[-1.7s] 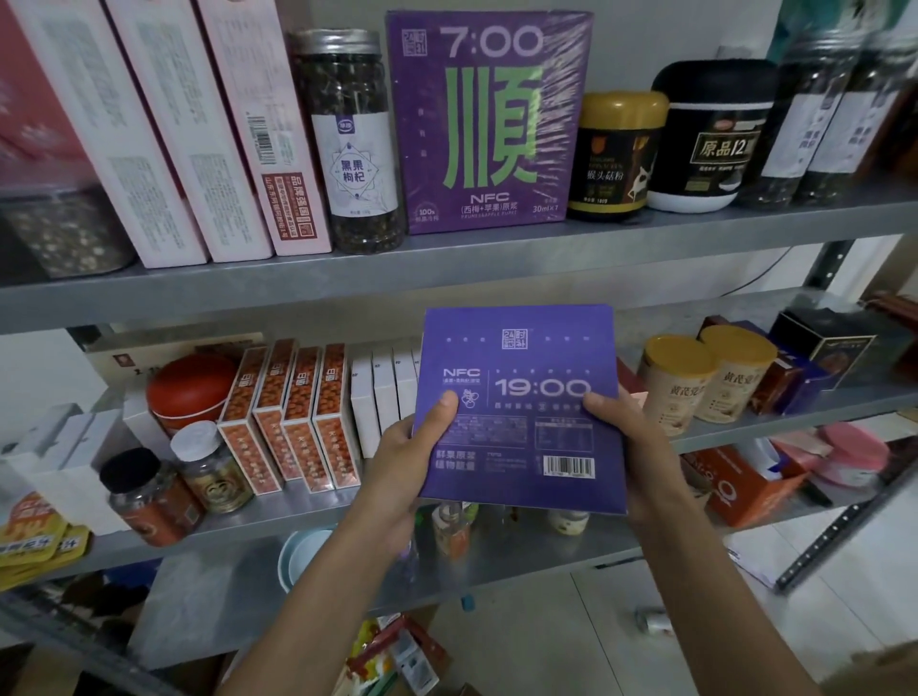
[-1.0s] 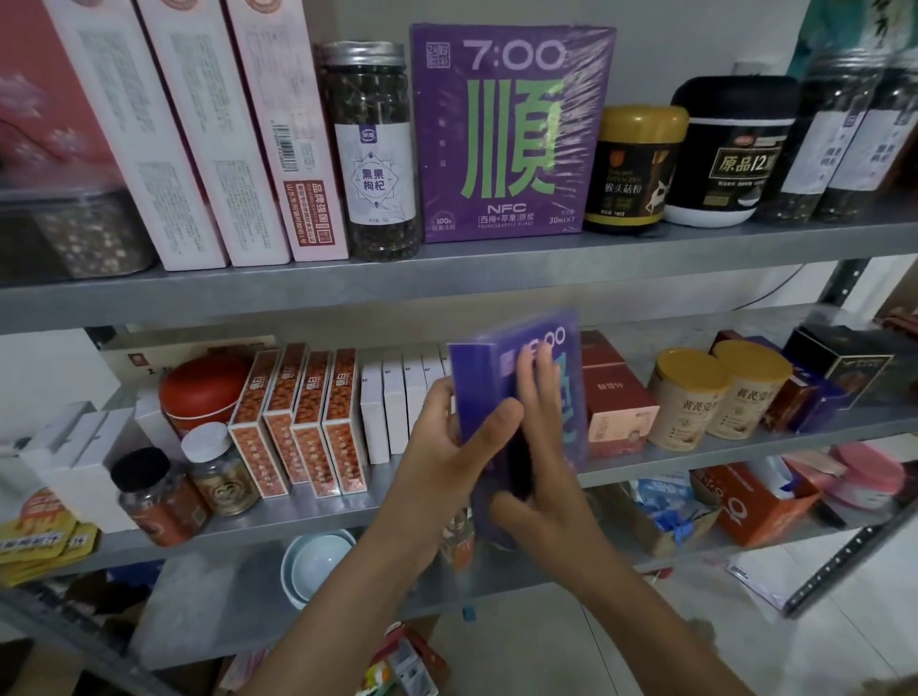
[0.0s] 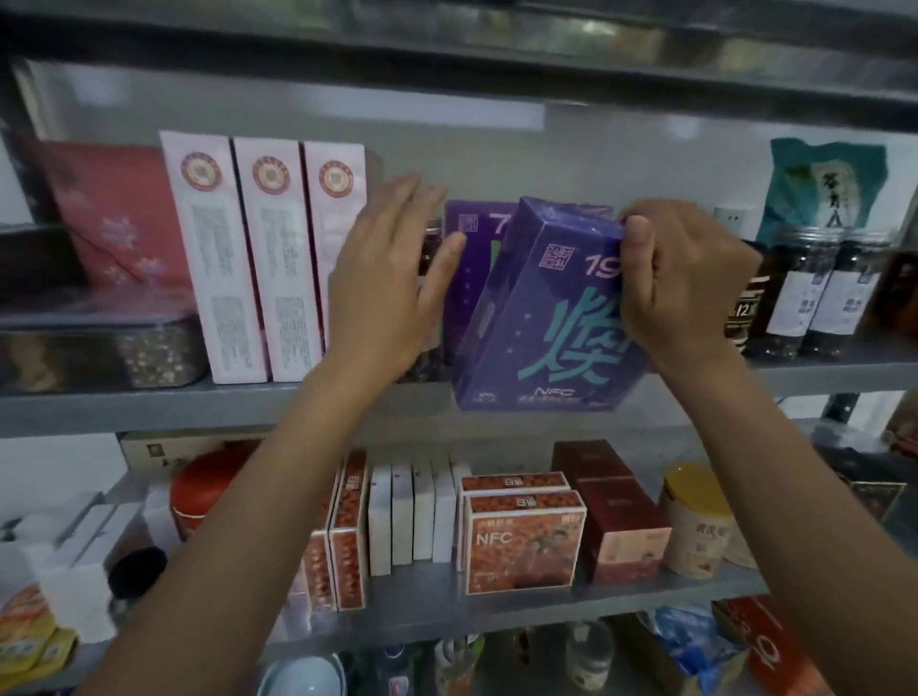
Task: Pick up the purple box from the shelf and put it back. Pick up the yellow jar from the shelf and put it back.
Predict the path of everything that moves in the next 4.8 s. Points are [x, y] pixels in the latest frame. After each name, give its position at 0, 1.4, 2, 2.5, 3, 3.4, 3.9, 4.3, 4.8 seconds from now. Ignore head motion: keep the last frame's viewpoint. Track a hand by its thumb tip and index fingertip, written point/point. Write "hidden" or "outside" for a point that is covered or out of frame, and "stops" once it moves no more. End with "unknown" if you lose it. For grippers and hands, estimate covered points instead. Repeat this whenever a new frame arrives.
purple 19:00 NFC box: [556, 309] [518, 288] [535, 288] [529, 290] stops
yellow-lidded jar with black label: [634, 306] [634, 306] [634, 306] [657, 302] [746, 364] [786, 460] [862, 458] outside [880, 464]
left hand: [463, 227]/[435, 185] [433, 231]/[418, 229] [438, 231]/[415, 197] [554, 372]/[555, 320] [605, 380]/[605, 333] [770, 410]/[766, 413] [801, 422]/[839, 436] outside/[841, 387] outside/[807, 399]
right hand: [647, 204]/[629, 225] [555, 193]/[562, 204] [634, 300]/[665, 263] [622, 312]/[685, 282] [783, 371]/[851, 343] [813, 447]/[819, 381] outside/[902, 372] outside/[913, 374] outside/[865, 385]

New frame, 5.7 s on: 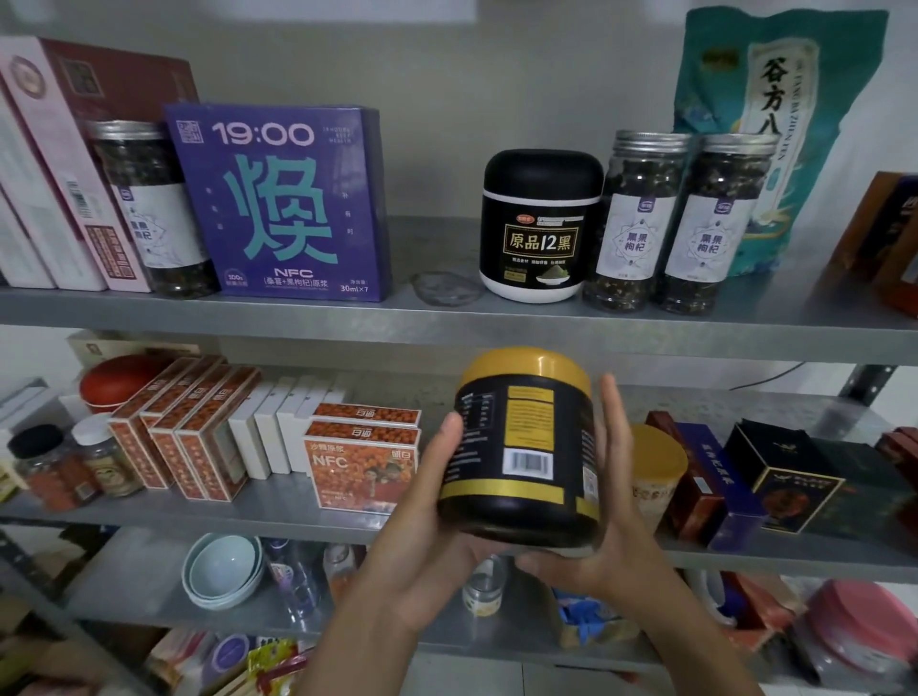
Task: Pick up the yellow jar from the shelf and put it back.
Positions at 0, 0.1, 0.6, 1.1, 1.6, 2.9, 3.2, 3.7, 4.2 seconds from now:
yellow-lidded jar with black label: [522, 448] [526, 448] [504, 432] [496, 426] [498, 413] [477, 360] [485, 347] [463, 322] [448, 263]
left hand: [484, 427]/[537, 426] [476, 420]/[546, 428] [466, 404]/[500, 404] [438, 373]/[487, 384] [452, 376]/[500, 396] [462, 380]/[466, 352] [445, 353]/[460, 327] [454, 349]/[444, 290] [496, 317]/[411, 166]
right hand: [502, 540]/[598, 369] [493, 532]/[584, 367] [485, 518]/[575, 339] [490, 515]/[531, 340] [492, 507]/[539, 329] [482, 461]/[573, 259] [463, 427]/[519, 265] [466, 409]/[535, 228] [458, 323]/[506, 191]

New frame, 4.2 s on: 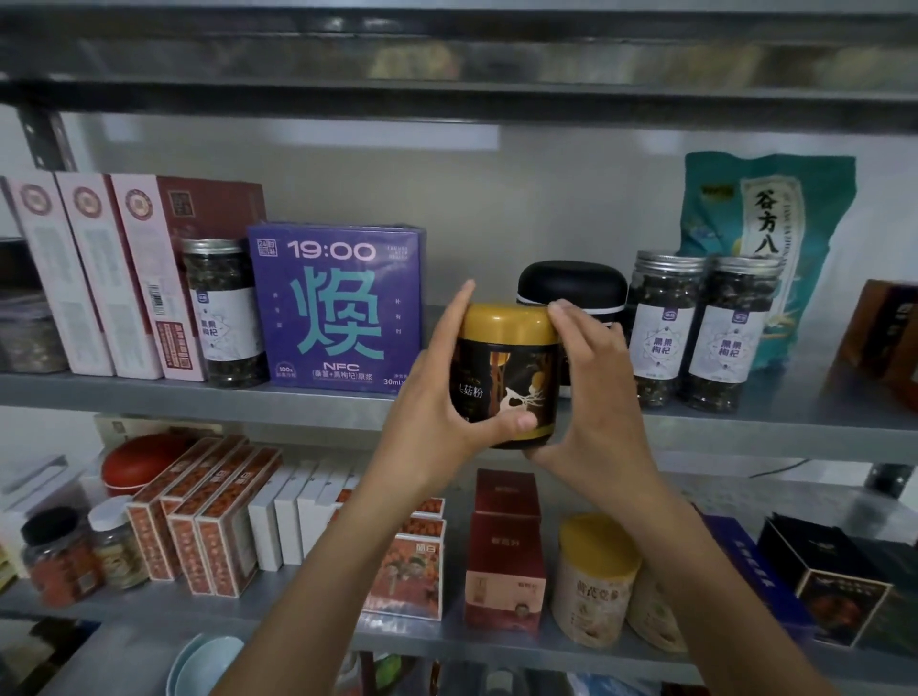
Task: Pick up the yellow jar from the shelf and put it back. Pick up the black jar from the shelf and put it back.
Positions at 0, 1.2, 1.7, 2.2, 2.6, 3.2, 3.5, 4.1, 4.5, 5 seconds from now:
yellow-lidded jar with black label: [506, 373] [475, 339] stops
black jar with white base: [574, 304] [564, 327] [563, 338] [560, 335] [567, 332] [599, 465] [586, 492] [631, 534] [600, 526] [607, 547]
left hand: [544, 419]/[468, 285] [477, 369]/[468, 281] [470, 362]/[464, 279] [474, 363]/[464, 278] [470, 361]/[462, 274] [576, 423]/[584, 403] [539, 439]/[579, 449] [537, 455]/[552, 437] [578, 527]/[571, 459] [552, 518]/[588, 511]
right hand: [501, 420]/[550, 306] [516, 259]/[526, 263] [520, 263]/[532, 237] [566, 423]/[546, 296] [553, 393]/[550, 304] [567, 559]/[599, 388] [615, 637]/[669, 418] [597, 623]/[656, 476] [565, 605]/[626, 447] [611, 650]/[653, 467]

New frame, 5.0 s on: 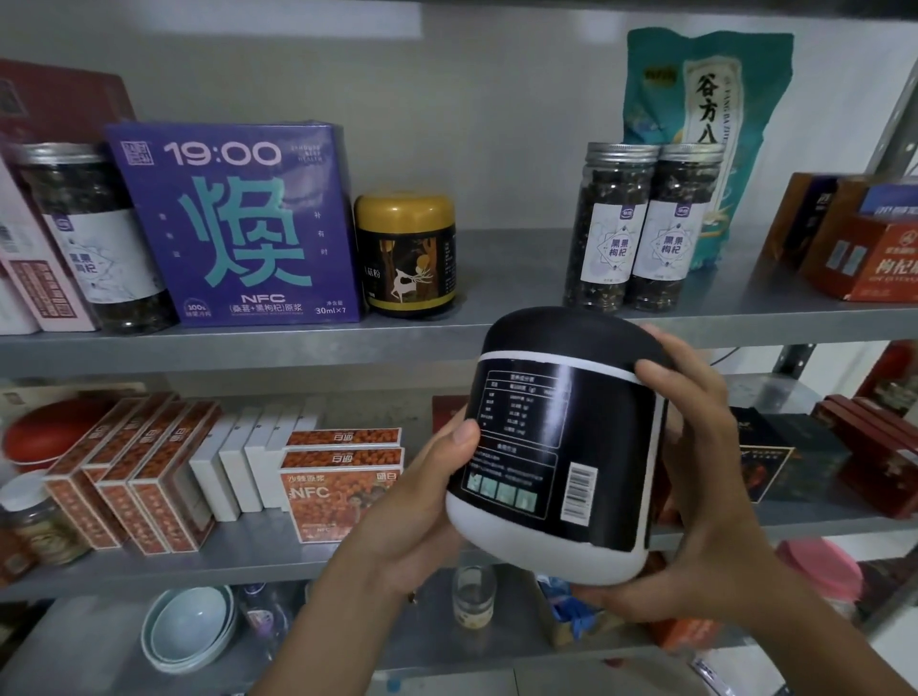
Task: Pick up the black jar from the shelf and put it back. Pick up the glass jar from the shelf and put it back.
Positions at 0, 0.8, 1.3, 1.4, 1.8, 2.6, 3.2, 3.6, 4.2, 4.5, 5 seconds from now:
black jar with white base: [562, 445] [559, 412] [571, 418] [569, 426] [547, 416] [541, 404] [544, 352] [544, 273] [500, 248] [502, 239] [513, 236]
left hand: [506, 424]/[541, 416] [493, 412]/[557, 408] [487, 388]/[547, 397] [484, 391]/[545, 405] [537, 458]/[519, 376] [537, 474]/[504, 335] [569, 449]/[484, 283] [470, 251]/[445, 161] [428, 276]/[433, 184] [432, 268]/[439, 178] [525, 270]/[527, 165]
right hand: [568, 538]/[605, 362] [583, 550]/[650, 310] [602, 484]/[622, 325] [605, 483]/[610, 336] [533, 515]/[582, 340] [505, 488]/[556, 376] [517, 417]/[573, 354] [504, 338]/[551, 248] [501, 341]/[505, 179] [489, 302]/[509, 173] [614, 171]/[659, 141]

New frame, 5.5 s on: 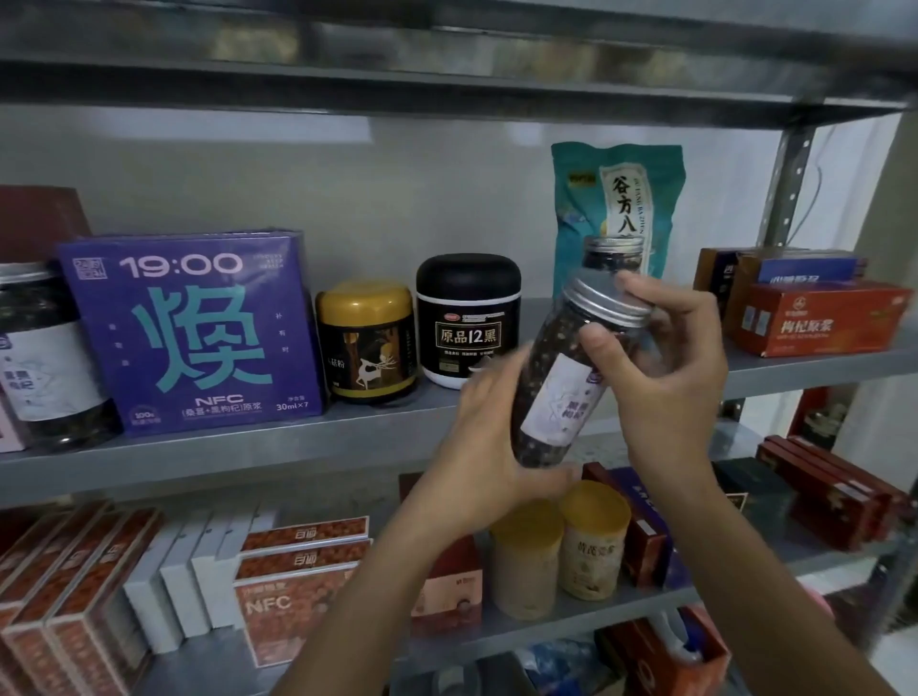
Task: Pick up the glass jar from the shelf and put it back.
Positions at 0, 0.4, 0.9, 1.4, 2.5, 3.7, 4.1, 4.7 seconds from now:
glass jar of dark berries with silver lid: [574, 373] [598, 523] [586, 603] [623, 622] [608, 654] [626, 546] [637, 422] [574, 314]
left hand: [585, 470]/[548, 338] [650, 554]/[660, 545] [626, 568]/[630, 587] unknown
right hand: [587, 326]/[630, 286] [560, 425]/[542, 424] [539, 516]/[532, 552] [603, 517]/[540, 510] [600, 535]/[568, 553] [645, 531]/[688, 461] [605, 449]/[745, 364] [550, 329]/[616, 280]

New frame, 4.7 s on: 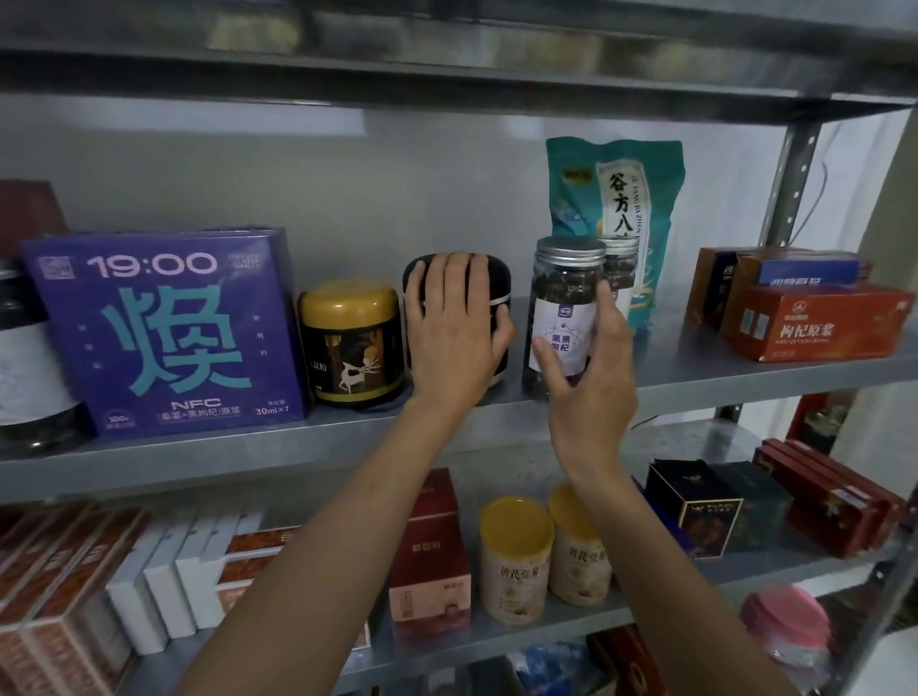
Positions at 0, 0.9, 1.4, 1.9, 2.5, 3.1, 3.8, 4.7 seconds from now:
glass jar of dark berries with silver lid: [564, 317] [545, 312] stops
glass jar of dark berries with silver lid: [617, 284] [613, 315] [589, 554] [544, 627] [523, 643] [497, 645] [502, 634] [588, 593]
left hand: [489, 305]/[467, 263] [489, 303]/[468, 262] [545, 455]/[539, 425] [528, 505]/[537, 544] [501, 527]/[512, 549] [456, 539]/[480, 556] [451, 544]/[478, 563] [604, 523]/[563, 479]
right hand: [539, 333]/[608, 283] [585, 357]/[617, 339] [573, 621]/[591, 560] [527, 670]/[510, 652] [528, 639]/[470, 673] [543, 642]/[483, 679] outside/[548, 633] [569, 675]/[596, 586]

